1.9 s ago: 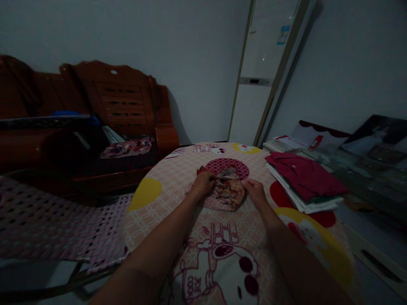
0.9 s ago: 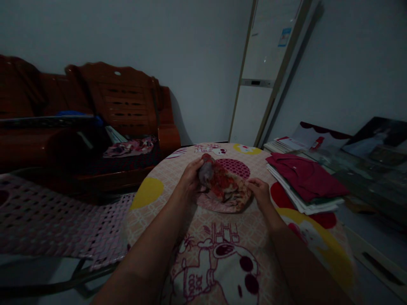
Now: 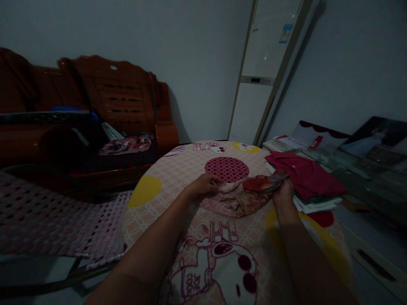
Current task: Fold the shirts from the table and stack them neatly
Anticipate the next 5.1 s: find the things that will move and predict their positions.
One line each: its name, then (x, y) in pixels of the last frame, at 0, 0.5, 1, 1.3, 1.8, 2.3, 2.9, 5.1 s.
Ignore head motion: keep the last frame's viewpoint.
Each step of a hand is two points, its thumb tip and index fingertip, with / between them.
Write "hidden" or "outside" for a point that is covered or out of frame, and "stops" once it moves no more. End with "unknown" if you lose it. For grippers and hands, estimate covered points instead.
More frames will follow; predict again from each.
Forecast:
pink and red floral shirt: (238, 197) (233, 187) (232, 191) (233, 191) (230, 197) (229, 195) (229, 211) (240, 202)
left hand: (221, 191)/(223, 186) (208, 173)/(207, 172) (225, 194)/(225, 194) (233, 211)/(233, 211) (223, 192)/(221, 194) (198, 177)/(201, 176) (202, 171)/(202, 167) (198, 165)/(196, 159)
right hand: (280, 175)/(280, 176) (276, 174)/(274, 174) (267, 174)/(263, 174) (267, 175)/(264, 175) (265, 174)/(262, 181) (258, 179)/(261, 187) (233, 187)/(233, 189) (278, 177)/(277, 176)

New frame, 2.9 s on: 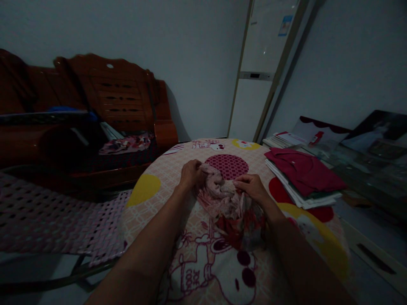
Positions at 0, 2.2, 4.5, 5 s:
pink and red floral shirt: (229, 208) (240, 199) (218, 189) (222, 190)
left hand: (201, 169)/(202, 164) (197, 163)/(195, 157) (164, 156)/(166, 155) (181, 168)/(177, 174)
right hand: (232, 184)/(232, 186) (278, 174)/(277, 173) (272, 174)/(273, 175) (272, 173)/(273, 174)

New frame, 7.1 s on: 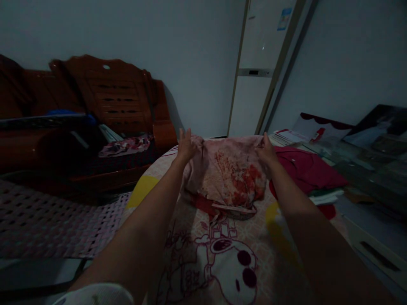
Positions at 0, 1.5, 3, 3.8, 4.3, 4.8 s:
pink and red floral shirt: (225, 175) (221, 174) (219, 190) (220, 190) stops
left hand: (195, 145)/(191, 132) (176, 173)/(174, 168) (167, 215)/(176, 212) (212, 201)/(213, 192) stops
right hand: (255, 151)/(256, 136) (271, 180)/(272, 179) (251, 230)/(250, 225) (273, 194)/(274, 197) (284, 184)/(282, 184) (290, 191)/(292, 186)

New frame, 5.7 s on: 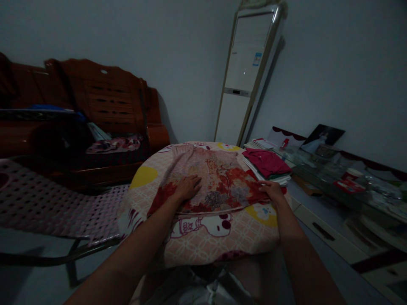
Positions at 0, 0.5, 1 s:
left hand: (200, 185)/(201, 179) (200, 186)/(201, 181) (215, 183)/(216, 179)
right hand: (260, 189)/(259, 182) (266, 190)/(267, 190) (244, 168)/(243, 170)

